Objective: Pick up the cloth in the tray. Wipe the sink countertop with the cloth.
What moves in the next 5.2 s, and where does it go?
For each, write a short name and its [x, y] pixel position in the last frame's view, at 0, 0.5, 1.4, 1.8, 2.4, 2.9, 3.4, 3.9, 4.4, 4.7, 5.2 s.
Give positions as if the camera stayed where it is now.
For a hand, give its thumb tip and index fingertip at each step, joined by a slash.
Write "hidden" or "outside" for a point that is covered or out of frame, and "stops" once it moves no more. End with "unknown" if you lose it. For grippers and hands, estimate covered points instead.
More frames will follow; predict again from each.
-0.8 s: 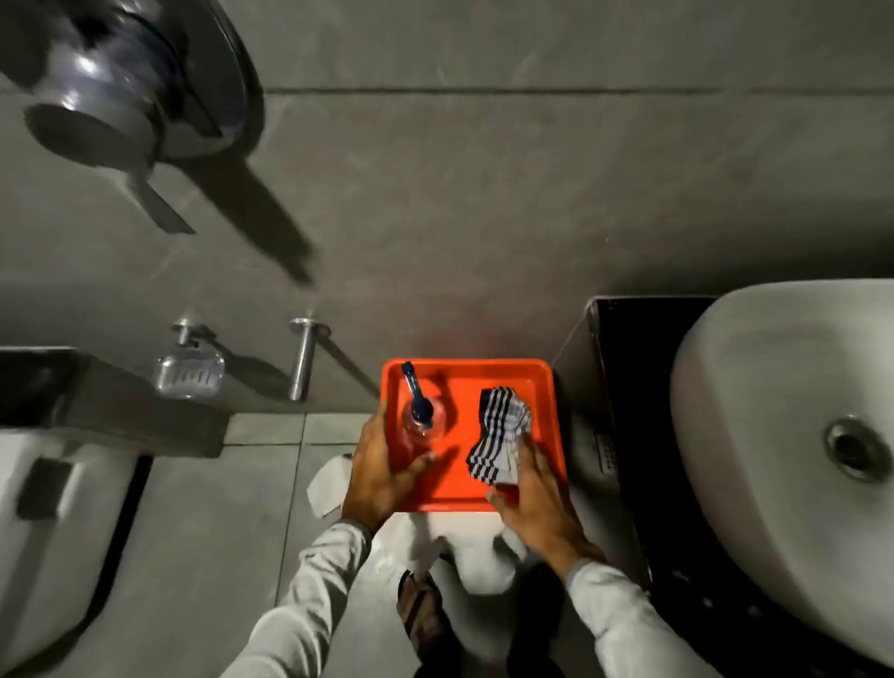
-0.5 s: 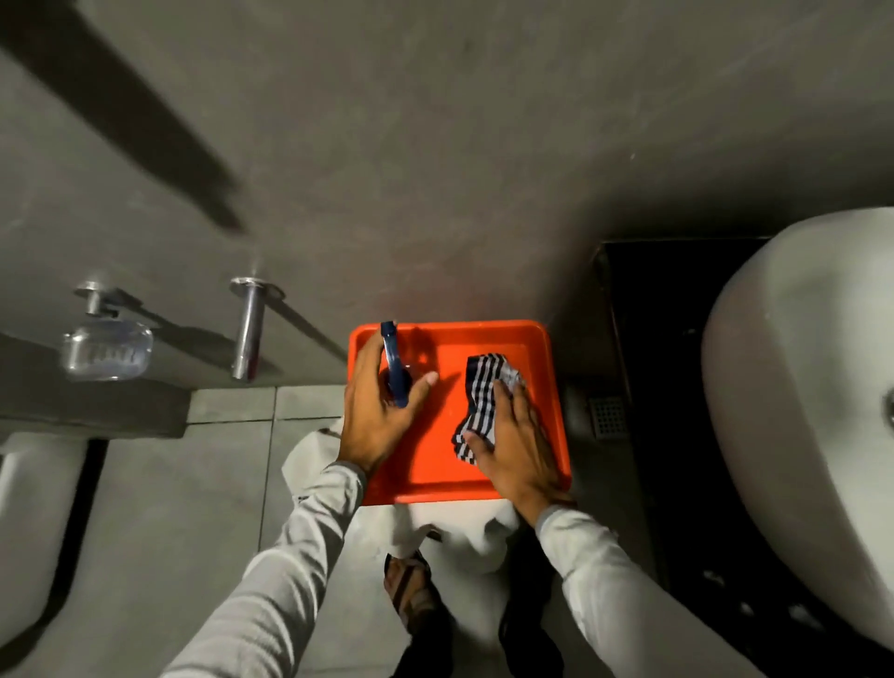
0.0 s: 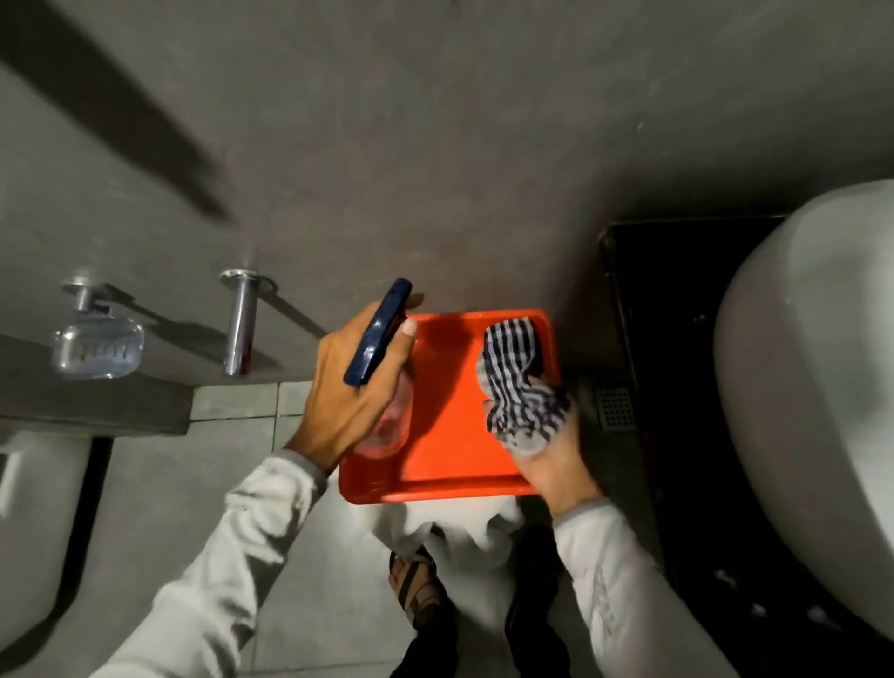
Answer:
striped dark blue and white cloth: [520, 389] [492, 407] [582, 411] [647, 241] [644, 239] [642, 238] [656, 306] [673, 386] [693, 480] [682, 456] [775, 646]
clear spray bottle with dark blue trigger: [383, 380] [383, 469] [391, 396] [401, 403] stops
left hand: [414, 318]/[425, 314] [471, 405]/[441, 434] [425, 371]/[411, 337] [374, 414]/[313, 282] [625, 212]/[617, 45] [565, 55]/outside [569, 91]/outside [574, 48]/outside [698, 459]/[699, 384] [683, 432]/[670, 382] [760, 634]/[749, 543]
right hand: [532, 369]/[510, 369] [503, 392]/[464, 382] [608, 383]/[589, 361] [608, 281]/[655, 225] [588, 341]/[671, 310] [581, 265]/[655, 235] [561, 338]/[653, 295] [571, 430]/[657, 382] [855, 385]/[872, 305] [862, 636]/outside outside

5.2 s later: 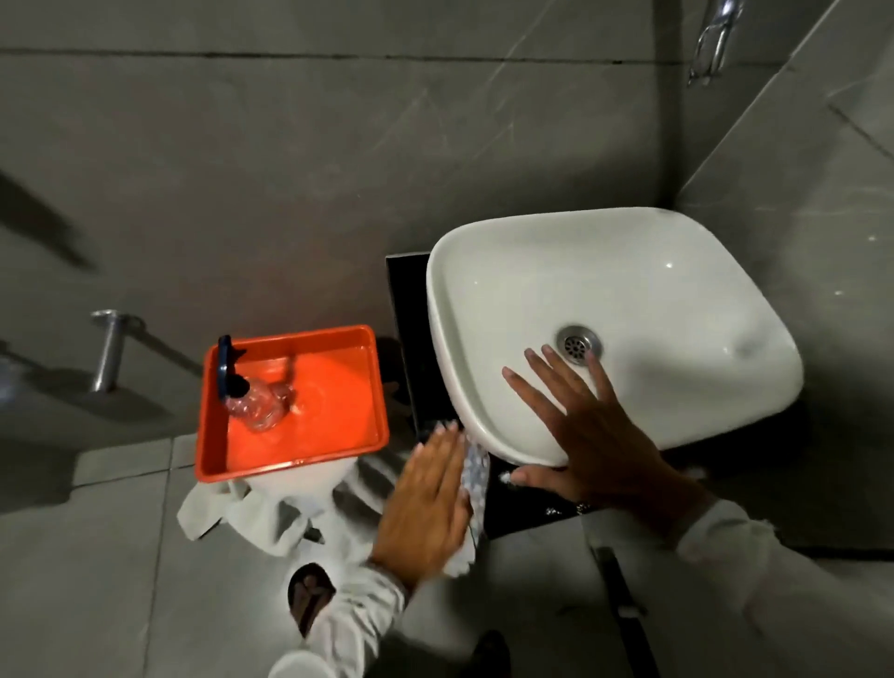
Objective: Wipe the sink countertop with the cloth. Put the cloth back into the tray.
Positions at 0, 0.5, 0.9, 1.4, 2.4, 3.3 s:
striped dark blue and white cloth: [469, 492] [522, 504] [527, 497] [561, 491] [629, 479] hidden
left hand: [462, 487]/[460, 435] [514, 514]/[502, 477] [514, 492]/[481, 467] [578, 443]/[575, 358] [582, 441]/[587, 365] [563, 457]/[564, 362]
right hand: [504, 472]/[511, 373] [516, 462]/[519, 363] [512, 452]/[523, 360] [457, 519]/[462, 475] [576, 492]/[594, 463] [466, 531]/[474, 494]

